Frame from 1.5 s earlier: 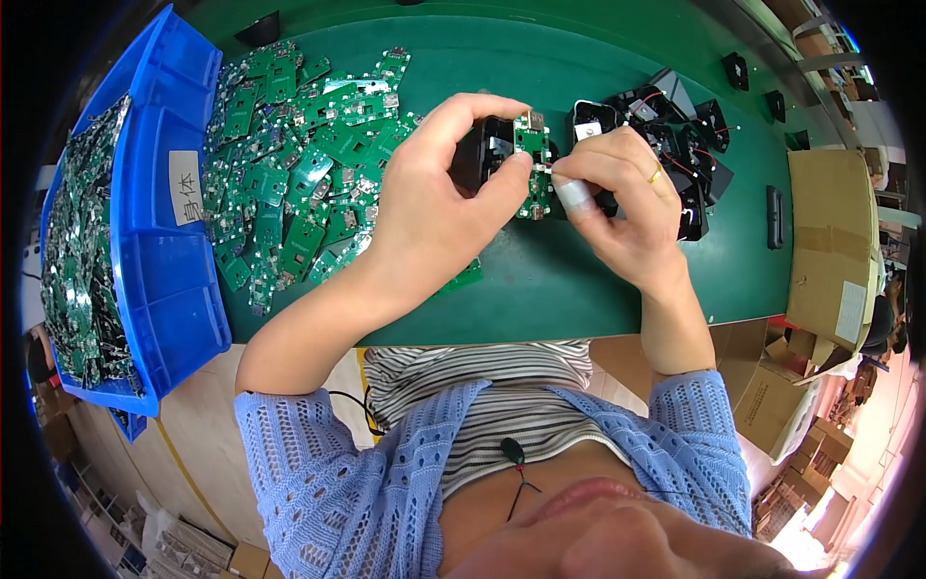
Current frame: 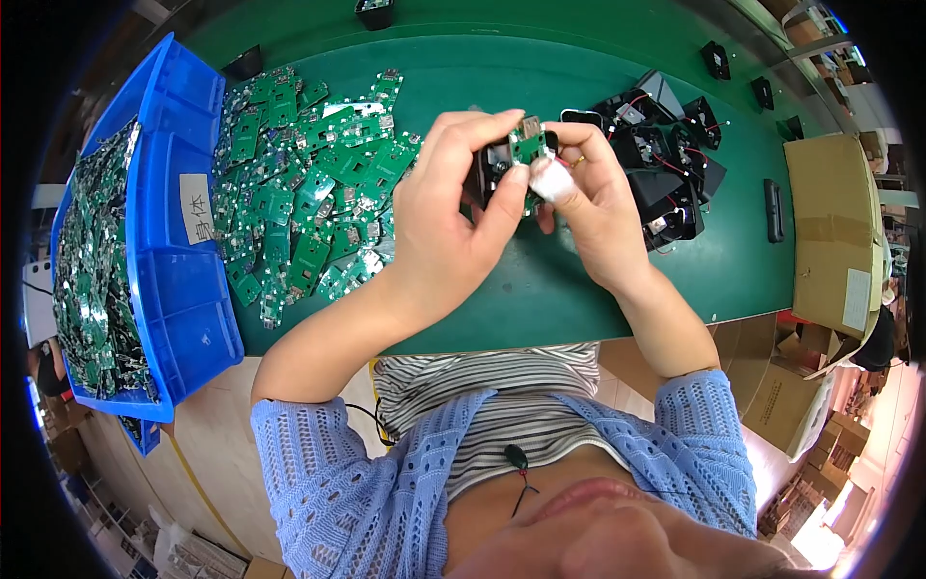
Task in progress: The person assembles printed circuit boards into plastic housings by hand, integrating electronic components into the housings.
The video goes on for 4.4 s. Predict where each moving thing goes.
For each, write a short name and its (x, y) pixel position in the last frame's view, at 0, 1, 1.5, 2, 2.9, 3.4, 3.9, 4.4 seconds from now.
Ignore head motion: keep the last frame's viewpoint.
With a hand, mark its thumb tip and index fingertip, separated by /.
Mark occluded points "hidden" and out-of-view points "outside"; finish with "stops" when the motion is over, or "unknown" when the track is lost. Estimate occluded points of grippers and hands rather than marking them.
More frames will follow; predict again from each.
black plastic housing: (495, 168) (475, 169) (478, 174) (474, 158) (484, 145) (512, 168) (507, 143) (526, 169)
green circuit board: (530, 156) (526, 171) (527, 173) (516, 148) (528, 141) (481, 235) (538, 172) (547, 164)
left hand: (518, 169)/(512, 120) (518, 169)/(512, 129) (515, 175)/(509, 135) (506, 157)/(500, 113) (502, 145)/(493, 100) (519, 180)/(518, 161) (510, 160)/(492, 138) (553, 205)/(507, 147)
right hand: (534, 172)/(542, 122) (550, 180)/(553, 166) (545, 186)/(546, 170) (533, 176)/(550, 121) (562, 148)/(564, 111) (526, 234)/(515, 214) (562, 184)/(558, 171) (564, 180)/(565, 165)

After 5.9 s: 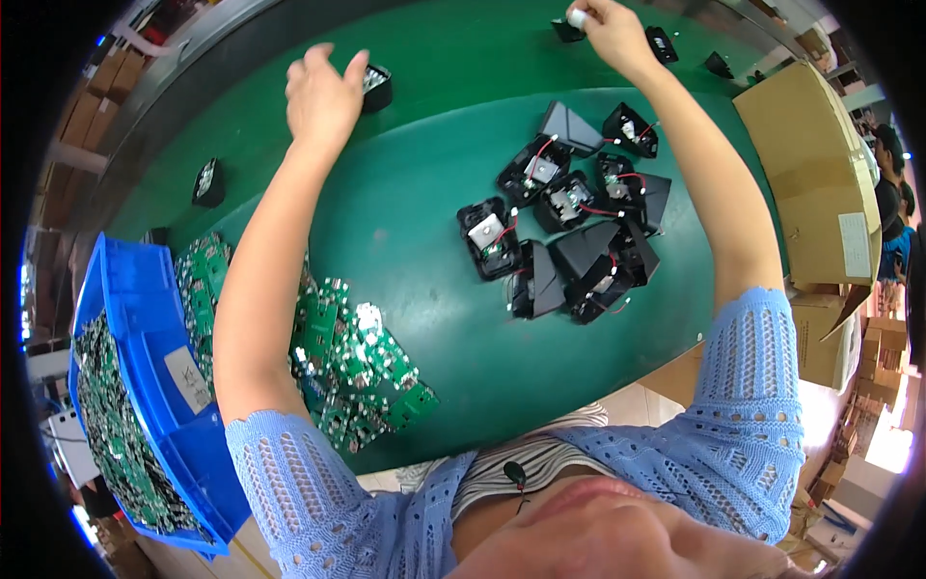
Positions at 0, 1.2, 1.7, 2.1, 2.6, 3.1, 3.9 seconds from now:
black plastic housing: (570, 29) (307, 261) (281, 255) (311, 261) (353, 309) (406, 317) (360, 294)
green circuit board: (411, 404) (411, 404) (409, 406) (420, 311) (422, 242) (417, 262) (409, 299)
green circuit board: hidden (399, 345) (391, 307) stops
left hand: (367, 55)/(323, 47) (312, 246)/(311, 216) (281, 235)/(286, 217) (311, 238)/(316, 225) (348, 276)/(364, 243) (406, 293)/(410, 266) (364, 261)/(368, 246)
right hand: (576, 13)/(580, 14) (425, 330)/(379, 318) (449, 393)/(402, 371) (460, 295)/(440, 278) (496, 231)/(462, 217) (456, 265)/(438, 259) (488, 288)/(476, 270)

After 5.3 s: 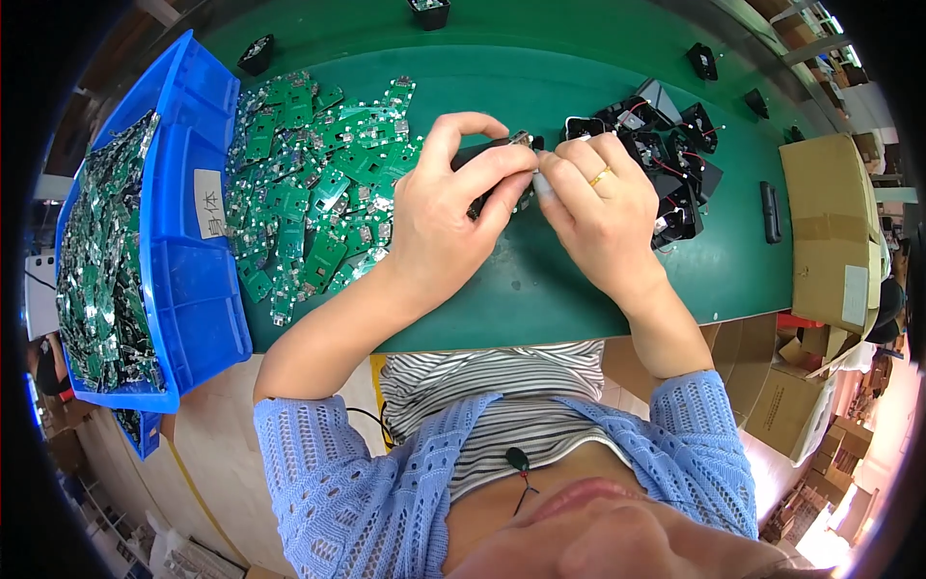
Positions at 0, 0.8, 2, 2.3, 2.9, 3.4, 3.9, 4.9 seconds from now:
black plastic housing: (489, 171) (483, 174) (482, 180) (480, 161) (508, 180) (489, 146) (507, 153) (500, 163)
green circuit board: (522, 166) (525, 176) (520, 185) (521, 164) (539, 162) (511, 139) (524, 167) (524, 185)
left hand: (517, 171)/(529, 157) (513, 185)/(510, 147) (511, 190)/(507, 154) (503, 164)/(502, 120) (525, 178)/(532, 130) (506, 149)/(497, 111) (504, 164)/(511, 124) (501, 162)/(474, 144)
right hand: (549, 182)/(548, 163) (557, 181)/(561, 167) (549, 203)/(537, 178) (561, 177)/(574, 106) (546, 161)/(537, 143) (559, 151)/(545, 127) (561, 176)/(577, 148) (540, 197)/(538, 159)

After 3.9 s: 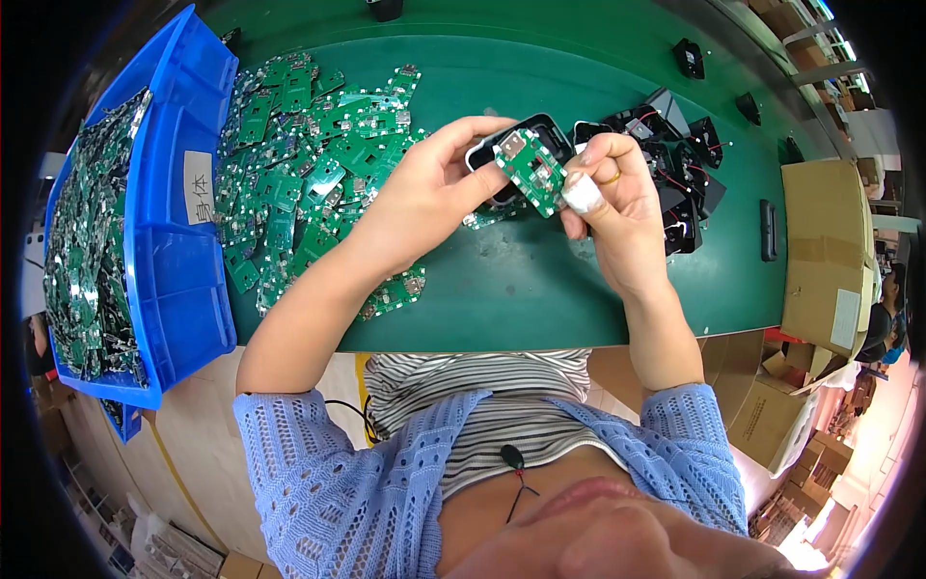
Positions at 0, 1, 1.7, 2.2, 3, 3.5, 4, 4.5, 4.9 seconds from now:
black plastic housing: (515, 153) (507, 162) (509, 167) (529, 172) (527, 172) (525, 175) (529, 179) (538, 141) (447, 17)
green circuit board: (531, 169) (530, 188) (533, 183) (547, 171) (526, 169) (526, 171) (529, 175) (541, 137) (454, 10)
black plastic housing: (689, 58) (689, 58) (689, 58) (689, 58) (689, 58) (689, 58) (689, 58) (689, 58) (647, 38)
left hand: (512, 165)/(521, 124) (508, 163)/(481, 141) (511, 161)/(484, 142) (526, 169)/(507, 150) (524, 171)/(509, 140) (516, 177)/(512, 137) (521, 182)/(518, 146) (528, 135)/(523, 99) outside/(427, 3)
right hand: (569, 182)/(588, 154) (545, 202)/(548, 163) (557, 192)/(551, 171) (566, 184)/(565, 163) (546, 191)/(546, 154) (530, 199)/(531, 151) (529, 179)/(539, 162) (563, 175)/(577, 135) (644, 41)/(682, 30)

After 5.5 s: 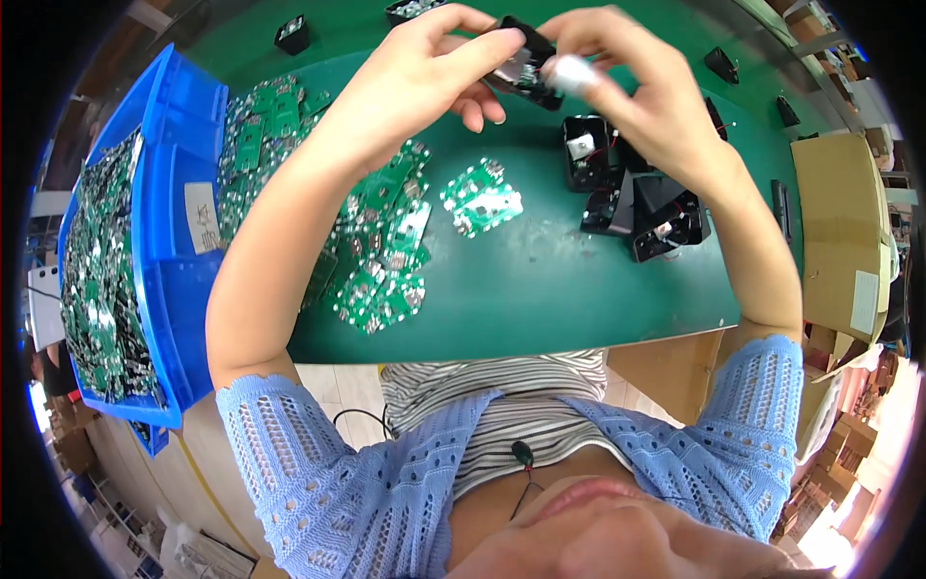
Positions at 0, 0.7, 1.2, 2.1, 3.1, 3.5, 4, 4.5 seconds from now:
black plastic housing: (524, 64) (432, 127) (470, 154) (461, 193) (462, 190) (437, 202) (454, 203) (453, 206)
green circuit board: (473, 187) (492, 189) (486, 182) (503, 180) (513, 194) (494, 171) (502, 175) (504, 180)
left hand: (522, 37)/(513, 52) (434, 111)/(433, 100) (478, 143)/(465, 131) (506, 160)/(507, 133) (506, 185)/(511, 150) (491, 188)/(498, 133) (495, 201)/(506, 142) (500, 198)/(507, 146)
right hand: (568, 80)/(575, 39) (538, 199)/(532, 180) (545, 193)/(568, 148) (545, 170)/(545, 151) (546, 183)/(546, 165) (548, 197)/(542, 174) (544, 202)/(537, 182) (550, 208)/(536, 183)

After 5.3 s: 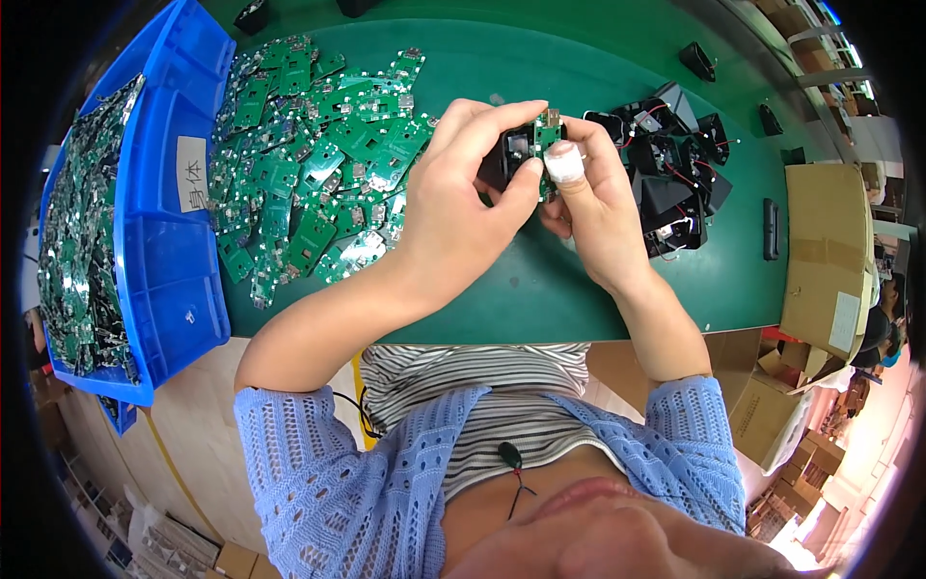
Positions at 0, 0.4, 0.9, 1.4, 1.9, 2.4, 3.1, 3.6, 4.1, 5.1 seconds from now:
black plastic housing: (509, 156) (517, 168) (510, 133) (540, 156) (524, 153) (549, 162) (523, 5) outside stops
green circuit board: (547, 149) (558, 154) (548, 136) (523, 191) (552, 173) (559, 162) (522, 5) hidden hidden outside
black plastic housing: (697, 61) (697, 61) (697, 61) (697, 61) (697, 61) (697, 61) (697, 61) (715, 29) (506, 59) (439, 113)
green circuit board: hidden hidden hidden hidden hidden hidden (497, 164) (497, 164) (497, 164) (567, 145)
left hand: (527, 163)/(542, 109) (532, 167)/(551, 114) (520, 143)/(509, 89) (506, 193)/(535, 146) (532, 165)/(511, 134) (544, 169)/(527, 141) outside outside (477, 56)/(466, 42) (464, 102)/(457, 69)
right hand: (557, 143)/(543, 128) (556, 145)/(560, 127) (574, 153)/(577, 115) (547, 228)/(534, 193) (565, 191)/(568, 174) (572, 171)/(577, 158) (712, 41)/(730, 24) (663, 46)/(667, 10) (548, 145)/(535, 98) (600, 187)/(605, 182)

